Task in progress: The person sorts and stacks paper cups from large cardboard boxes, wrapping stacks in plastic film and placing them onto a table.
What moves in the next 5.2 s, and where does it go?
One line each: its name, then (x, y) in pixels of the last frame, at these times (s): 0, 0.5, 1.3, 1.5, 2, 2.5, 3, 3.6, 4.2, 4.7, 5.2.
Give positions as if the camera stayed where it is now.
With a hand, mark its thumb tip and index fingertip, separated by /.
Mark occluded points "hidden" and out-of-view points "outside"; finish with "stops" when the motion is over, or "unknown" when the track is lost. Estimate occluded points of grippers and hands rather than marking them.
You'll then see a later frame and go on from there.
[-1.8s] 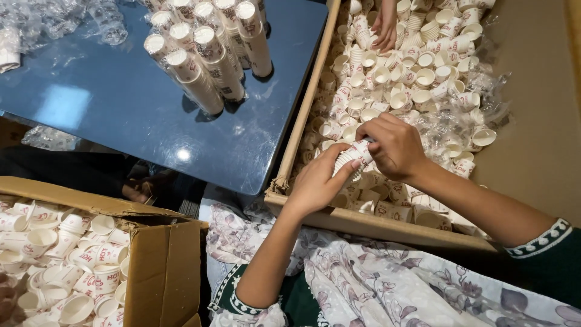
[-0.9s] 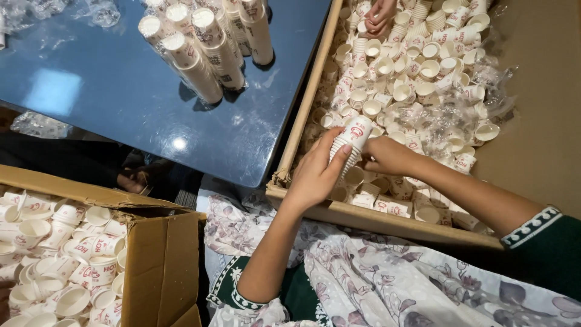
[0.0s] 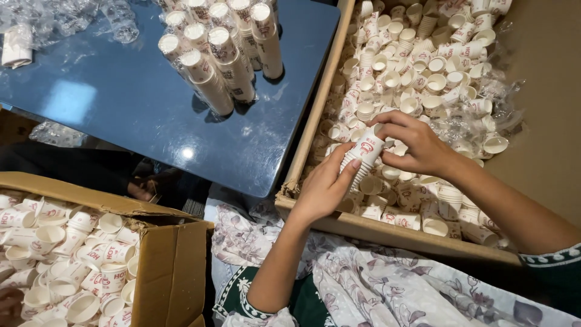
tall stack of paper cups: (360, 157) (355, 164) (357, 154) (358, 154) (360, 156) (363, 154) (371, 160) (371, 154) (342, 140) (349, 145) (357, 149)
white paper cup with dark print: (385, 138) (359, 154) hidden hidden hidden hidden hidden hidden hidden hidden hidden
short stack of paper cups: hidden hidden hidden hidden (396, 144) (398, 141) (406, 114) (384, 134) hidden hidden hidden
left hand: (356, 160)/(351, 144) (353, 163)/(345, 145) (350, 160)/(346, 139) (352, 160)/(346, 139) (353, 161)/(348, 140) (354, 161)/(350, 141) (362, 165)/(362, 142) (365, 170)/(355, 129) (342, 150)/(326, 112) (348, 156)/(335, 115) (356, 159)/(346, 118)
right hand: (383, 154)/(379, 137) (372, 151)/(358, 138) (370, 196)/(370, 187) (384, 168)/(376, 161) (388, 165)/(385, 134) (401, 147)/(391, 126) (418, 116)/(409, 100) (389, 150)/(383, 120) (375, 187)/(373, 177) (411, 188)/(406, 180) (405, 144)/(403, 146)

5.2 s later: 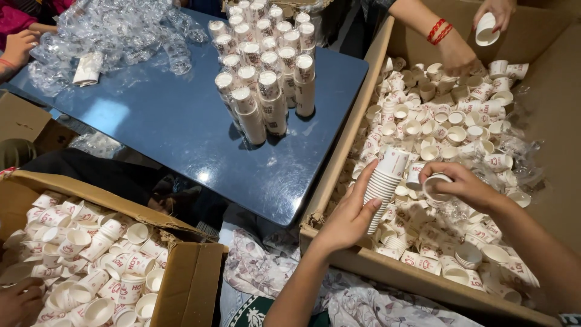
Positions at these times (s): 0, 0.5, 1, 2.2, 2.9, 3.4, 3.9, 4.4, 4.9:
tall stack of paper cups: (382, 188) (403, 201) (399, 189) (409, 196) (395, 180) (401, 183) (408, 186) (410, 198) (365, 146)
white paper cup with red print: (417, 174) (438, 187) (432, 168) (421, 183) hidden hidden hidden hidden hidden
white paper cup with red print: (438, 187) (474, 182) (472, 169) (447, 172) (407, 163) (413, 168) (422, 172) hidden hidden
white paper cup with red print: hidden hidden hidden hidden hidden hidden (462, 155) (433, 182) (375, 123)
left hand: (380, 197)/(373, 159) (391, 218)/(399, 180) (385, 208)/(393, 170) (392, 217)/(403, 178) (378, 204)/(384, 163) (384, 210)/(390, 169) (386, 209)/(396, 170) (393, 219)/(405, 180) (354, 178)/(344, 140)
right hand: (427, 188)/(424, 190) (469, 198)/(445, 176) (458, 177)/(434, 156) (442, 167)/(437, 160) (400, 219)/(396, 208) (429, 216)/(424, 208) (458, 158)/(454, 150) (425, 179)/(420, 178) (430, 171)/(444, 130)

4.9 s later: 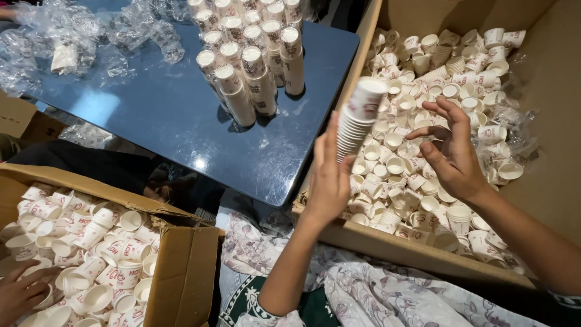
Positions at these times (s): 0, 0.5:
tall stack of paper cups: (358, 121) (248, 140)
left hand: (347, 155)/(335, 116) (264, 153)/(241, 140)
right hand: (425, 144)/(440, 101) (415, 148)/(425, 109)

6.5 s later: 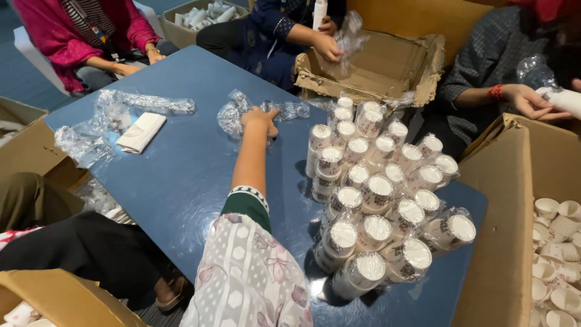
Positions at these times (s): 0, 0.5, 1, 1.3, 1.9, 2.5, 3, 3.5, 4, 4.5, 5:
bunch of clear plastic sleeves: (254, 114) (258, 108) outside outside outside stops
left hand: (275, 122)/(276, 107) (278, 106)/(269, 96) (444, 190)/(414, 180) outside outside outside outside outside outside outside outside

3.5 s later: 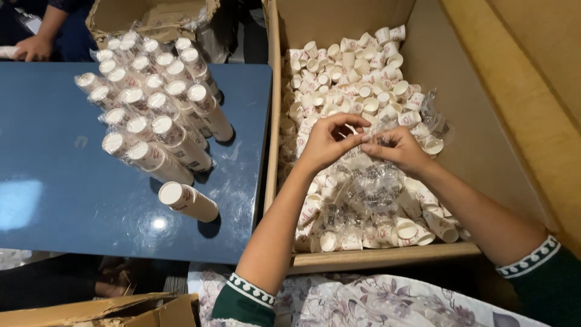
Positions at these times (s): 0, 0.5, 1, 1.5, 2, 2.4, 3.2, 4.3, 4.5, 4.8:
tall stack of paper cups: (189, 202) (189, 202) (189, 202) (189, 202) (189, 202) (189, 202) (181, 219) (203, 247) (197, 247) (194, 249)
clear printed plastic sleeve: (366, 163) (381, 159) (370, 152) (351, 132) (163, 181) (157, 206) (181, 219) (202, 243) (196, 244) (193, 245)
left hand: (365, 137)/(366, 126) (362, 138)/(354, 131) (354, 125)/(352, 124) (329, 130)/(339, 125) (150, 204)/(125, 187) (148, 223)/(136, 209) (195, 226)/(189, 222) (194, 202)/(182, 193) (171, 215)/(167, 210) (173, 215)/(183, 206)
right hand: (369, 150)/(369, 155) (387, 123)/(375, 121) (385, 130)/(388, 129) (367, 95)/(360, 102) (168, 149)/(165, 160) (165, 183)/(168, 193) (188, 198)/(196, 203) (175, 185)/(177, 198) (176, 179)/(180, 189) (165, 186)/(173, 193)

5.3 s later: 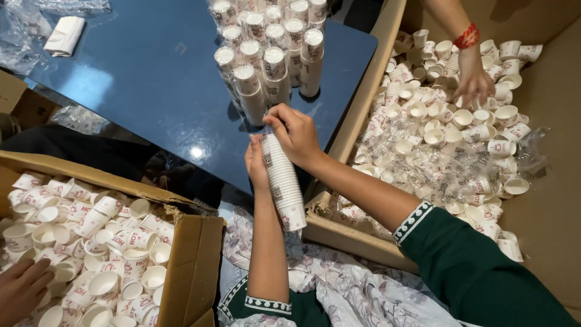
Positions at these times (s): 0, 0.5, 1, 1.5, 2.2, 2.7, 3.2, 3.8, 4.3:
tall stack of paper cups: (282, 182) (274, 195) (286, 178) (293, 187) (283, 184) (289, 182) (284, 161) (255, 109) (263, 102)
clear printed plastic sleeve: (282, 180) (274, 188) (286, 177) (293, 185) (283, 184) (289, 182) (284, 161) (255, 109) (263, 102)
left hand: (251, 137)/(268, 137) (249, 143)/(267, 160) (250, 134)/(268, 140) (279, 129)/(280, 131) (262, 130)/(277, 143) (268, 130)/(286, 129) (308, 151)/(280, 129) (277, 127)/(247, 118) (284, 126)/(247, 116)
right hand: (266, 117)/(270, 117) (297, 89)/(295, 106) (272, 113)/(274, 111) (279, 110)/(276, 108) (277, 104)/(279, 108) (279, 103)/(267, 110) (292, 100)/(283, 108) (309, 95)/(310, 93) (349, 163)/(350, 148)

